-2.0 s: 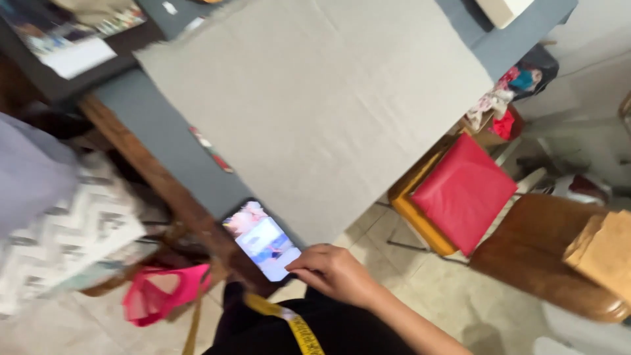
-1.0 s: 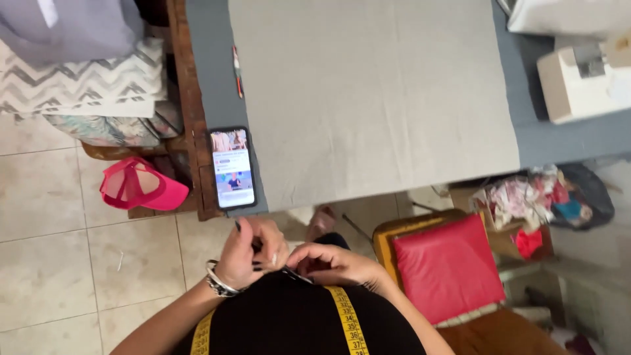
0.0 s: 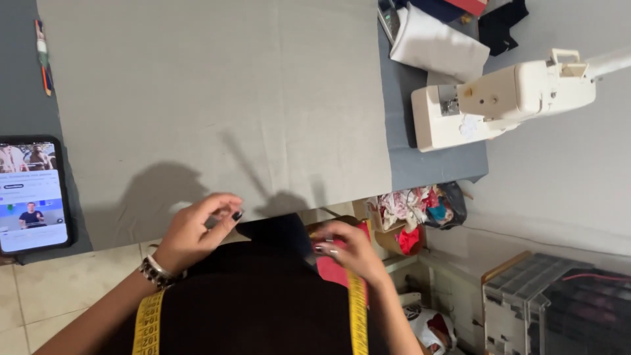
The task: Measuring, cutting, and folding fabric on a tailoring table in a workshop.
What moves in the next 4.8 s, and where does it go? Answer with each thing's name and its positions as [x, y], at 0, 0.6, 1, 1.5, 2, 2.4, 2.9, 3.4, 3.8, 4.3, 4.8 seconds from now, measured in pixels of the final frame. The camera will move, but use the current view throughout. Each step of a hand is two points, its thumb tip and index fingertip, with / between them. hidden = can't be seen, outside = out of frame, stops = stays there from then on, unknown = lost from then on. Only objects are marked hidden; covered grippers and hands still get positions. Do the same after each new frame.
grey fabric piece with frayed edge: [222, 104] [222, 104] [222, 104] [222, 104] [222, 104] [277, 112] [251, 112] [265, 124] [255, 131] [263, 134] [270, 132]
metal scissors: [308, 254] [434, 153] [436, 162] [439, 173] [430, 160] [444, 162] [444, 162] [444, 162] [444, 162] [444, 162] hidden
left hand: [230, 216]/[239, 202] [280, 204]/[256, 175] [295, 175]/[254, 171] [248, 196]/[234, 182] [167, 196]/[148, 172] [130, 180]/[89, 172] [122, 180]/[99, 187] [103, 209]/[55, 164] [93, 229]/[95, 198] [74, 226]/[86, 213] [81, 224]/[89, 213]
right hand: [317, 256]/[313, 246] [421, 178]/[414, 171] [430, 174]/[424, 173] [412, 172]/[401, 164] [423, 178]/[419, 167] [414, 168]/[415, 159] [390, 151]/[394, 154] [401, 150]/[399, 140] [408, 156]/[408, 141] [417, 157]/[413, 156] [410, 149]/[409, 148]

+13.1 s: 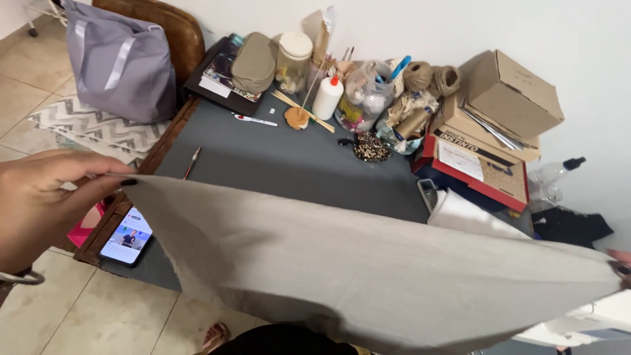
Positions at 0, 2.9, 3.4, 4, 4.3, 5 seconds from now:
grey fabric piece with frayed edge: [370, 271] [313, 170] [302, 239] [290, 252] [283, 247] [319, 268]

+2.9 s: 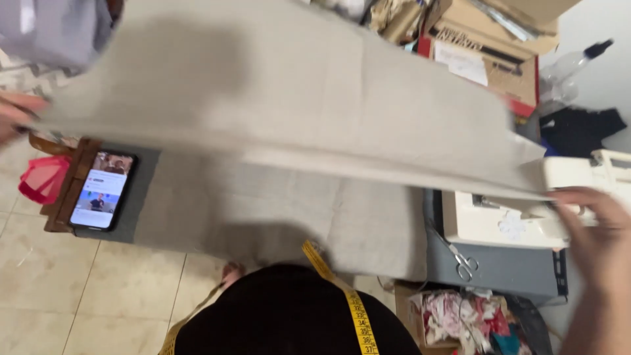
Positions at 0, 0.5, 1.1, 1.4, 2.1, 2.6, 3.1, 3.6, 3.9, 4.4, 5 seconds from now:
grey fabric piece with frayed edge: [291, 99] [291, 176] [282, 190] [273, 186] [314, 202] [312, 203] [309, 197] [300, 194] [280, 191] [280, 191] [308, 189]
right hand: [565, 190]/[562, 187] [443, 256]/[442, 251] [430, 266]/[423, 261] [425, 248]/[423, 245] [401, 145]/[403, 125] [414, 133]/[413, 136] [413, 125]/[414, 123] [399, 136]/[397, 118] [299, 217]/[307, 187] [362, 239]/[361, 214] [429, 253]/[440, 246]

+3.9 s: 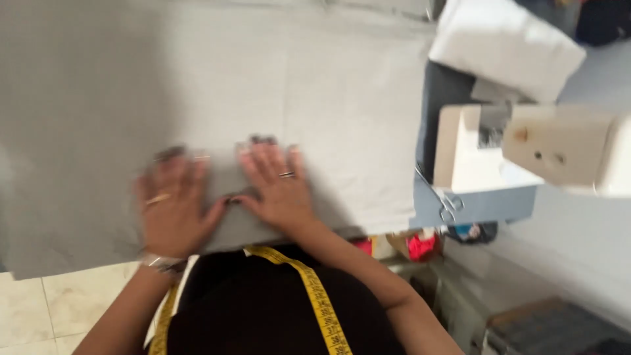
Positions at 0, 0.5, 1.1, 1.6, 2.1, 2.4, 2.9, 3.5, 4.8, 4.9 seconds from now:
grey fabric piece with frayed edge: [217, 123] [217, 123] [259, 122] [271, 117] [273, 121] [268, 124] [274, 125] [263, 130] [222, 138] [227, 139]
left hand: [222, 206]/[207, 164] [183, 233]/[160, 196] [46, 267]/[0, 259] [36, 260]/[22, 254] [8, 272]/[34, 263] outside [2, 262]/[18, 261] [38, 274]/[27, 275] [118, 247]/[88, 216] [161, 235]/[147, 198]
right hand: [246, 196]/[250, 153] [331, 207]/[330, 180] [410, 201]/[423, 192] [407, 195]/[424, 195] [409, 197]/[418, 197] [418, 203]/[421, 203] [432, 213]/[433, 212] [414, 221]/[419, 214] [414, 226]/[415, 227] [406, 225]/[411, 226]

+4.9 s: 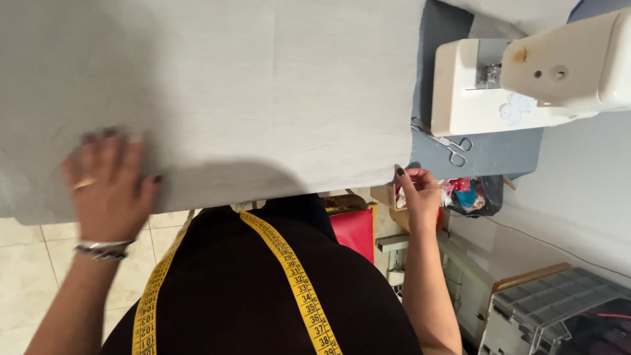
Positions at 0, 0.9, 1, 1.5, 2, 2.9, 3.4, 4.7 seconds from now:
grey fabric piece with frayed edge: [217, 99] [247, 88] [256, 86] [256, 90] [293, 94] [294, 92] [311, 91] [278, 93]
left hand: [147, 177]/[129, 138] [376, 186]/[396, 159] [383, 195]/[402, 164] [406, 80]/[417, 54] outside outside outside [402, 185]/[421, 165]
right hand: [402, 172]/[407, 174] [404, 174]/[411, 175] [404, 178]/[410, 172] [402, 179]/[405, 180] [415, 174]/[418, 184] [411, 177]/[410, 183] [408, 175]/[414, 185] [473, 167]/[470, 147]

